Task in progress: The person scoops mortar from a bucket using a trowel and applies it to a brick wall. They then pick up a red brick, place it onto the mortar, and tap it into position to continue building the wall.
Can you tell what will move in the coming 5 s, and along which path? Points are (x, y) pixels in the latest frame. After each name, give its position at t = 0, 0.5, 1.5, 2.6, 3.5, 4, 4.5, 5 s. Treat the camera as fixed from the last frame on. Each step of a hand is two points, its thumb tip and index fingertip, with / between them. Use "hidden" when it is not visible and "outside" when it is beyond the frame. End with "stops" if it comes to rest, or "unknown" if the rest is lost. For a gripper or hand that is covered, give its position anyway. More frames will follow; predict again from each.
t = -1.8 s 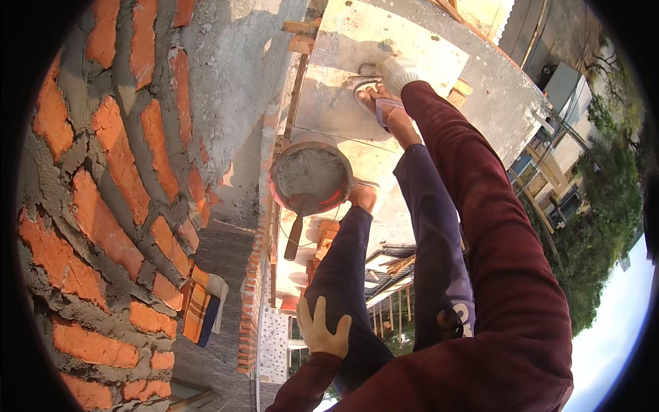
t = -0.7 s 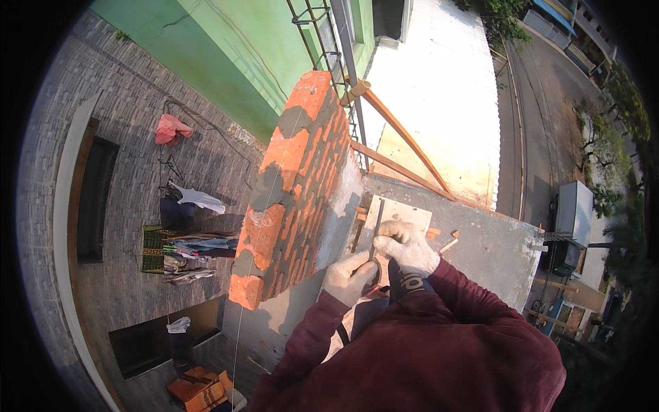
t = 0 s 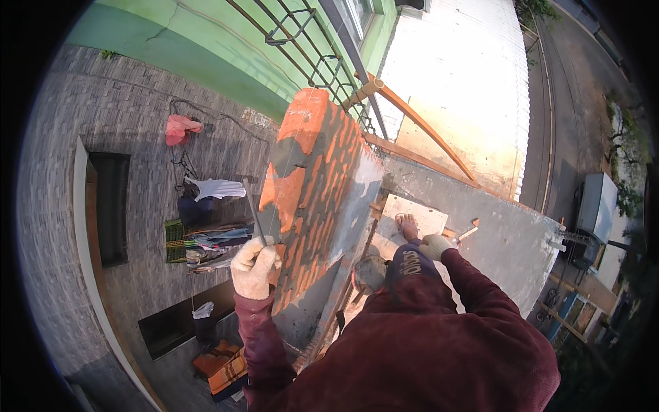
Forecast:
straight metal rod: (255, 217) (362, 279) (389, 234) (393, 243) stops
hooked metal rod: hidden hidden (405, 226) (394, 245) (247, 129) (308, 93) stops
left hand: (272, 252)/(274, 246) (358, 299)/(359, 298) (398, 247)/(396, 250) (394, 288)/(392, 282) (244, 160)/(245, 153) (305, 114)/(303, 116) (300, 118)/(296, 119) (299, 113)/(295, 115)
right hand: (421, 247)/(423, 247) (434, 245)/(433, 246) (418, 229)/(416, 229) (404, 247)/(405, 247) (443, 254)/(444, 252) (467, 268)/(465, 267) (458, 248)/(456, 247) (459, 255)/(456, 256)

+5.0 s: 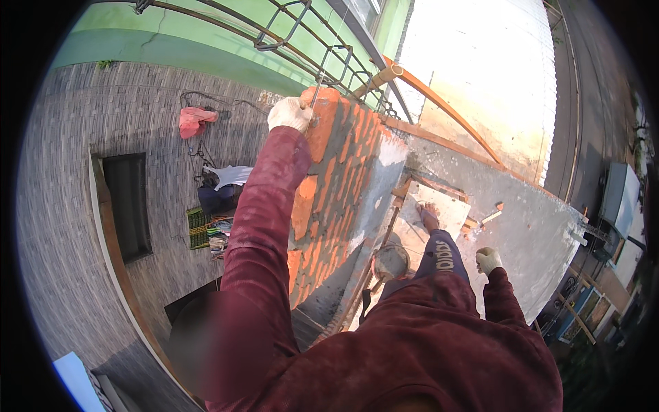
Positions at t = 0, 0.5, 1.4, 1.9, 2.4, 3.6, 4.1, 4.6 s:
red mortar bucket: (390, 263) (390, 263) (390, 263) (390, 263) (390, 263) (418, 212) stops
wooden-handled trowel: (381, 282) (381, 282) (381, 282) (381, 282) (381, 282) (430, 231) (440, 224) (437, 208)
left hand: (309, 113)/(305, 114) (312, 115)/(308, 117) (396, 324)/(393, 316) (422, 326)/(406, 316) (412, 323)/(399, 315) (420, 321)/(411, 313) stops
right hand: (478, 255)/(475, 254) (475, 244)/(473, 243) (441, 267)/(442, 264) (400, 277)/(401, 270) (383, 279)/(389, 277) (411, 212)/(416, 211) (432, 229)/(437, 236) (446, 225)/(447, 219)

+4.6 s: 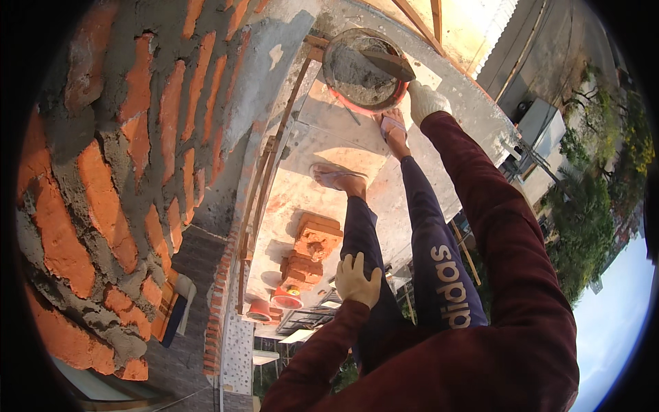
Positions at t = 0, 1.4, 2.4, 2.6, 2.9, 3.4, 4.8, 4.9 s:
wooden-handled trowel: (395, 70) (370, 105) (373, 96) (366, 102) (378, 98) (467, 363) outside outside
left hand: (377, 271)/(361, 255) (372, 275)/(355, 259) (372, 276)/(356, 259) (371, 275)/(355, 257) (365, 272)/(348, 255) (282, 265)/(293, 242) (159, 353)/(138, 301) (156, 355)/(138, 303)
right hand: (414, 100)/(416, 91) (374, 128)/(376, 124) (374, 115)/(376, 111) (370, 126)/(373, 119) (402, 138)/(401, 129) (559, 351)/(562, 343) unknown

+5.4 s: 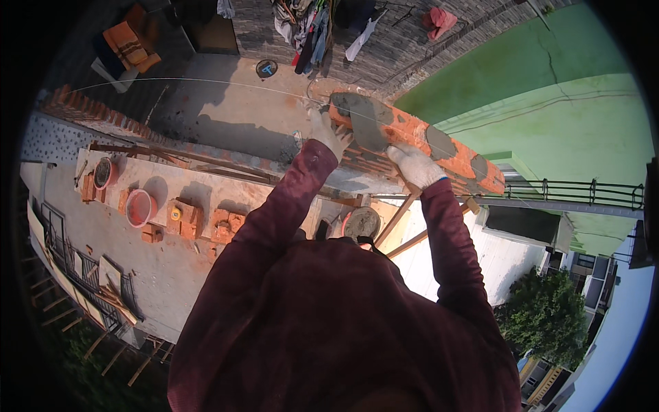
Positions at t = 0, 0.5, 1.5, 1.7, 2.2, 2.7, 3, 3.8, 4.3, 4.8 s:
wooden-handled trowel: (372, 135) (365, 131) (399, 159) (409, 205) (363, 236) (346, 233) (348, 235) (445, 186) (445, 122) (435, 157)
left hand: (309, 109)/(330, 110) (307, 108)/(332, 111) (301, 220)/(299, 228) (282, 253)/(276, 249) (269, 267)/(270, 248) (267, 266)/(269, 249) unknown
right hand: (392, 149)/(389, 153) (385, 151)/(388, 149) (409, 191)/(407, 188) (406, 242)/(404, 236) (359, 252)/(358, 253) (336, 238)/(336, 240) (338, 243)/(338, 243) (456, 233)/(459, 228) (456, 166)/(461, 159) (451, 177)/(441, 188)

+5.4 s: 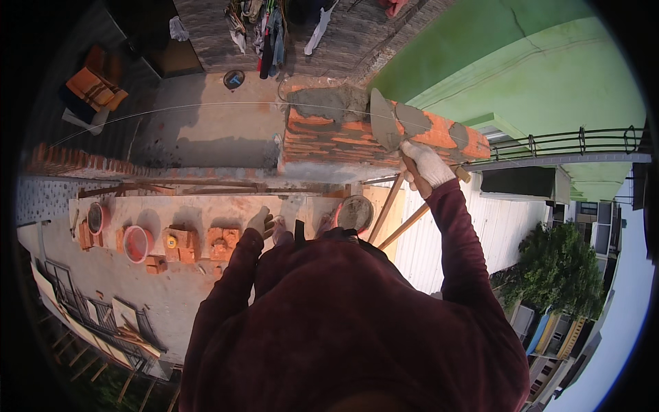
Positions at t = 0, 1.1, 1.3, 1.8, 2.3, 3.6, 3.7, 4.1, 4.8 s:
wooden-handled trowel: (386, 127) (450, 105) (387, 91) (355, 121) (388, 146) (344, 226) stops
left hand: (264, 205)/(268, 209) (247, 223)/(250, 228) (258, 208)/(259, 211) (252, 231)/(255, 235) (273, 240)/(273, 242) (277, 273)/(275, 261) stops
right hand: (404, 146)/(398, 157) (473, 144)/(475, 133) (405, 108)/(406, 108) (357, 149)/(367, 141) (405, 172)/(407, 164) (340, 235)/(339, 240) (342, 238)/(341, 242) (339, 236)/(339, 239) (336, 237)/(336, 237)

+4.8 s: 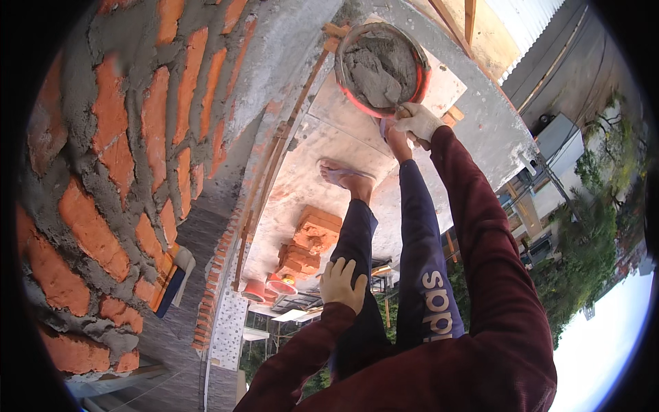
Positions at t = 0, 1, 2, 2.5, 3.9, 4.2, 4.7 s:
wooden-handled trowel: (389, 96) hidden (138, 410) (115, 395) (134, 397) (105, 400) (117, 345)
left hand: (363, 278)/(352, 262) (149, 338)/(139, 294) (123, 330)/(97, 292) (121, 335)/(92, 302) (120, 307)/(100, 275) (126, 316)/(109, 275) (257, 277)/(271, 258)

